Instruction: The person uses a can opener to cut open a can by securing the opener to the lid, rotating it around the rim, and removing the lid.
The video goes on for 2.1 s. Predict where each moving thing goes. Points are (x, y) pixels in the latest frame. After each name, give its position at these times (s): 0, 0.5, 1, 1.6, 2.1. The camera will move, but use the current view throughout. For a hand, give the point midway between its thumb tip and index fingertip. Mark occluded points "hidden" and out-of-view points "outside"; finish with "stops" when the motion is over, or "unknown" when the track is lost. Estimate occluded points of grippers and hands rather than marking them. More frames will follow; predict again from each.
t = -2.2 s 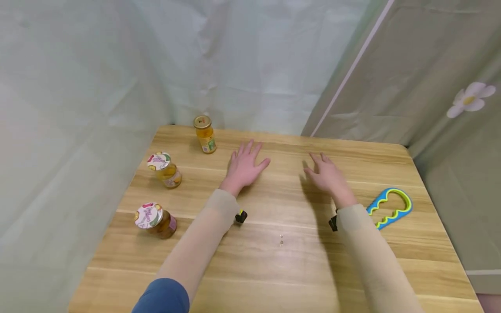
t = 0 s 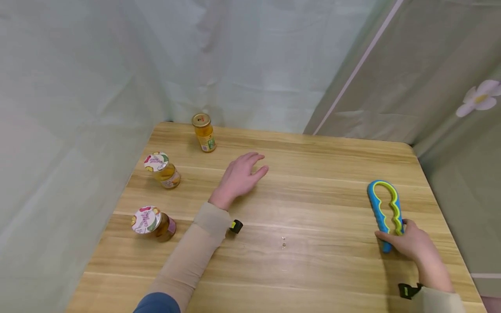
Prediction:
blue and green jar opener: (387, 212) (391, 213) (396, 206) (384, 163) (354, 142)
right hand: (386, 225) (392, 231) (406, 227) (380, 184) (351, 161)

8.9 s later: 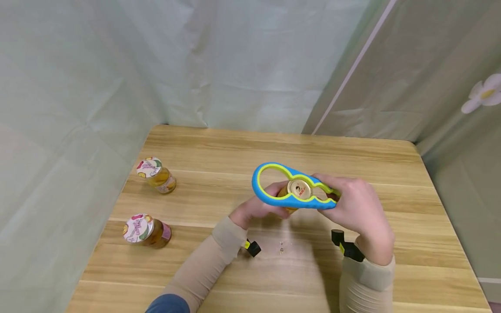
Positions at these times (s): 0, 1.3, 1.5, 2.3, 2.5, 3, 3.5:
blue and green jar opener: (294, 187) (298, 184) (306, 176) (334, 157) (339, 156) (343, 154) hidden
slim glass jar of orange fruit: (290, 198) (292, 198) (290, 192) (296, 174) (298, 170) (305, 156) hidden
small gold metal lid: (299, 190) (304, 187) (312, 178) (338, 160) (342, 159) (346, 158) hidden
left hand: (289, 202) (290, 200) (290, 197) (294, 176) (298, 169) (304, 158) unknown
right hand: (306, 191) (310, 189) (319, 183) (342, 173) (344, 173) (347, 172) unknown

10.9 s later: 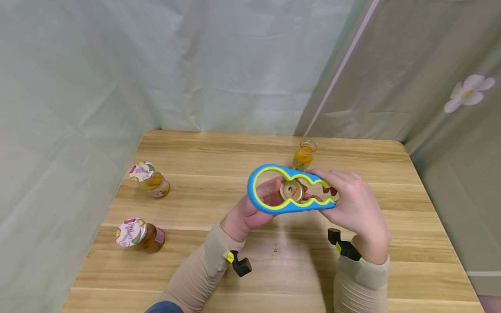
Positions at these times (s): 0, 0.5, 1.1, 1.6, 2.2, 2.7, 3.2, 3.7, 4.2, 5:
blue and green jar opener: (292, 189) (313, 169) (335, 156) (339, 156) (335, 156) (335, 157) (336, 157) (335, 157) (334, 158) (324, 158)
small gold metal lid: (291, 190) (289, 188) (292, 183) (293, 184) (298, 186) stops
left hand: (281, 179) (280, 177) (285, 178) (291, 183) (295, 187) (298, 189) (298, 192) (298, 191) (297, 191) (293, 189)
right hand: (302, 187) (325, 174) (347, 167) (352, 167) (347, 168) (347, 168) (347, 168) (347, 168) (345, 169) (335, 168)

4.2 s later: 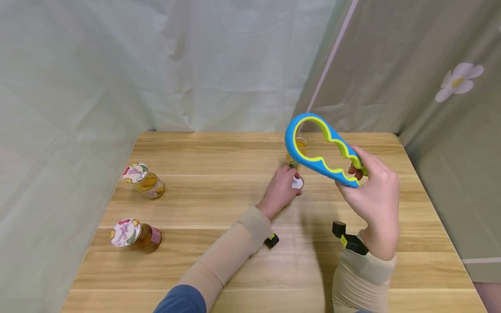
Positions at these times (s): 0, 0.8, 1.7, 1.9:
blue and green jar opener: (324, 151) (315, 152) stops
left hand: (292, 187) (288, 185) (255, 175) (244, 176)

